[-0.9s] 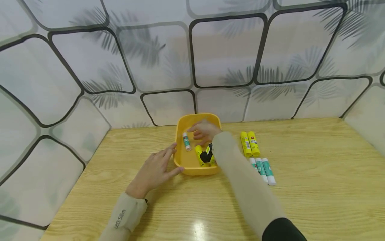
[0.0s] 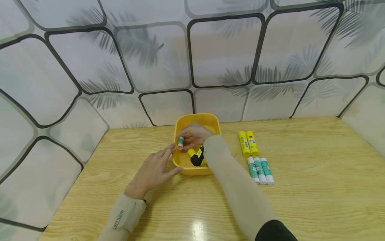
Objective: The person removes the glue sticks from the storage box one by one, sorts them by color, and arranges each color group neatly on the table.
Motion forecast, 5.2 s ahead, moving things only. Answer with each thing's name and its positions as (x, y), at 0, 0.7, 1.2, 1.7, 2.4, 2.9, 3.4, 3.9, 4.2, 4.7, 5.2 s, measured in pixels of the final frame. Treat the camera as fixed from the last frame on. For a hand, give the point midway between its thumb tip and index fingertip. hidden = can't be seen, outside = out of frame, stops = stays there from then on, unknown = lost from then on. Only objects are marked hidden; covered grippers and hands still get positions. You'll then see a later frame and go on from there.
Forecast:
green and white glue stick: (181, 142) (180, 138) (193, 130) (206, 127) (228, 130) (240, 134) (250, 139) (260, 145) (267, 151) (273, 162) (276, 166)
right hand: (179, 133) (178, 134) (190, 126) (203, 122) (225, 125) (236, 129) (246, 134) (256, 140) (262, 146) (268, 153) (270, 158)

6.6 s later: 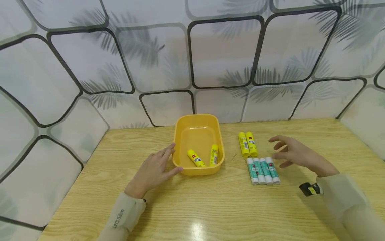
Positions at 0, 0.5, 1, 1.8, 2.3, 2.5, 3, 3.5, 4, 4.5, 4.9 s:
yellow glue stick: (196, 159) (196, 159) (196, 159) (196, 159) (196, 159) (196, 159) (194, 159) (188, 161) (193, 155) (196, 149) (199, 147)
right hand: (268, 148) (248, 129) (224, 128) (205, 132) (199, 139) (197, 143) (192, 151) (187, 157) (190, 150) (193, 142) (198, 139)

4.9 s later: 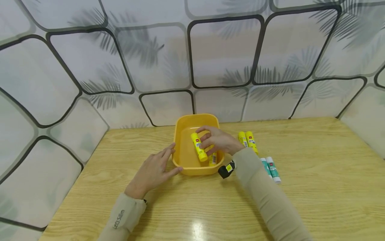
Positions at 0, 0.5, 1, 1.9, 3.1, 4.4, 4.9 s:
yellow glue stick: (199, 147) (207, 142) (217, 138) (241, 135) (261, 140) (260, 144) (259, 144)
right hand: (198, 139) (205, 134) (215, 131) (239, 128) (258, 133) (254, 138) (257, 127)

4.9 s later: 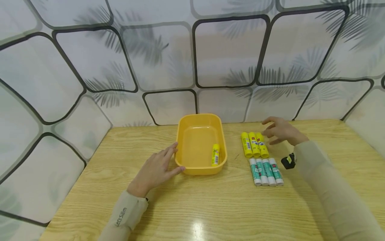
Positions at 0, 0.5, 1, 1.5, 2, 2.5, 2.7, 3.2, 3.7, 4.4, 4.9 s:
yellow glue stick: (215, 155) (215, 155) (215, 155) (215, 155) (215, 155) (211, 156) (212, 157) (209, 155) (195, 155) (185, 156) (187, 153)
right hand: (261, 128) (239, 120) (218, 127) (206, 135) (200, 141) (201, 136) (200, 135) (200, 134) (196, 139) (186, 142) (184, 146)

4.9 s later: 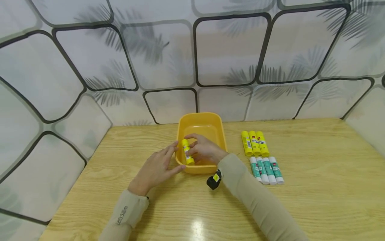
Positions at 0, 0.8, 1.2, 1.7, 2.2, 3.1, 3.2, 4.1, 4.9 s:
yellow glue stick: (188, 152) (203, 139) (210, 136) (220, 133) (232, 130) (248, 129) (249, 129) (267, 132) (272, 136)
right hand: (185, 145) (201, 132) (209, 130) (219, 126) (230, 123) (246, 122) (248, 122) (267, 125) (271, 130)

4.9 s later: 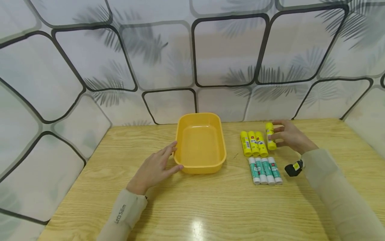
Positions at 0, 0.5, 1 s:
yellow glue stick: (271, 136) (271, 141) (272, 144)

